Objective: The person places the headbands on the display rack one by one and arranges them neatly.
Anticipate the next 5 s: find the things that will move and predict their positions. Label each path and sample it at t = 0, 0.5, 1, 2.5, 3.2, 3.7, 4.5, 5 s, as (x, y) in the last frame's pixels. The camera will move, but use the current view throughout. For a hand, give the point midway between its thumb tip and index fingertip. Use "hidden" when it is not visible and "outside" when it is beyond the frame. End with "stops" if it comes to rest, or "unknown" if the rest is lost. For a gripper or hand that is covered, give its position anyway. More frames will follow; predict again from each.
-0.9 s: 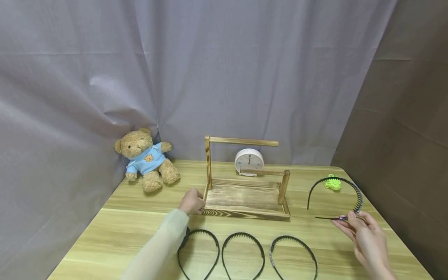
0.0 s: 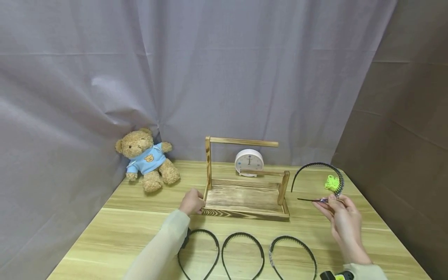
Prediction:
black headband with blue beads: (318, 181) (313, 174) (304, 168) (288, 152) (277, 153) (271, 151) (257, 153) (252, 151)
right hand: (335, 194) (328, 187) (320, 180) (299, 163) (289, 163) (282, 162) (268, 162) (263, 161)

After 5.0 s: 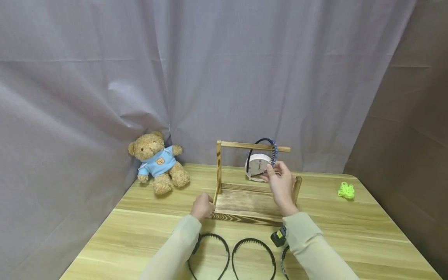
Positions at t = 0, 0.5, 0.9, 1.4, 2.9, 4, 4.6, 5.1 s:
black headband with blue beads: (263, 156) (255, 155) (249, 155) (243, 155) (230, 156) stops
right hand: (274, 165) (265, 165) (259, 164) (253, 164) (235, 166) (249, 170) (260, 175) (266, 181)

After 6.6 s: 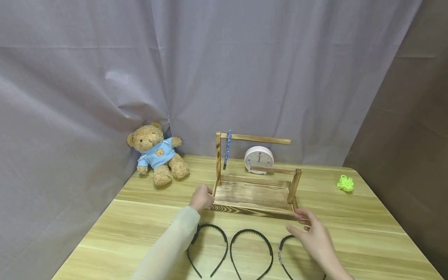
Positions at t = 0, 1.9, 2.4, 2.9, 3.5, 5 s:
black headband with silver beads: (302, 257) hidden hidden (311, 240) (309, 221) (312, 189)

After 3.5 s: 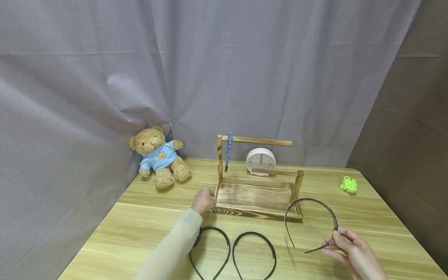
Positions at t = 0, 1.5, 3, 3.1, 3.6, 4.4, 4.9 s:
black headband with silver beads: (311, 223) (314, 191) (308, 171) (308, 170) (308, 165) (307, 158) (303, 155)
right hand: (335, 233) (335, 205) (326, 184) (326, 183) (325, 178) (322, 170) (317, 165)

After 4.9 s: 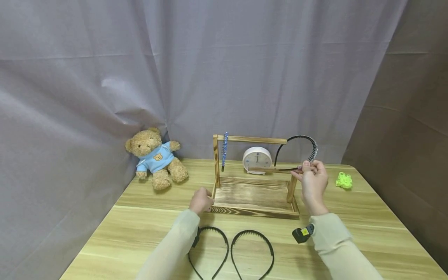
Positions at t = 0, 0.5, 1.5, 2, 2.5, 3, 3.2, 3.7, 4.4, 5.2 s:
black headband with silver beads: (297, 152) (290, 152) (277, 150) (272, 150) (268, 151) (262, 150) (260, 150) (252, 151) (244, 151) (236, 150)
right hand: (312, 162) (304, 161) (290, 160) (285, 159) (280, 159) (274, 158) (270, 158) (261, 159) (252, 160) (242, 159)

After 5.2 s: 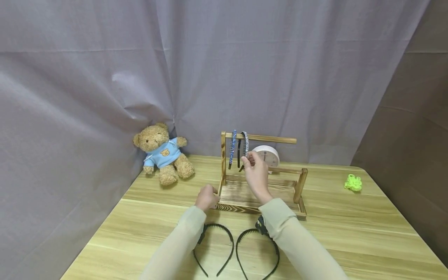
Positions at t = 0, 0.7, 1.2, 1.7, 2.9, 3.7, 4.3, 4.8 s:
black toothed headband: (258, 254) (258, 254) (258, 254) (258, 254) (258, 254) (256, 254) (259, 250) (255, 240)
right hand: (250, 158) (251, 159) (257, 167) (261, 180) (272, 215) (282, 245) (283, 244) (279, 238)

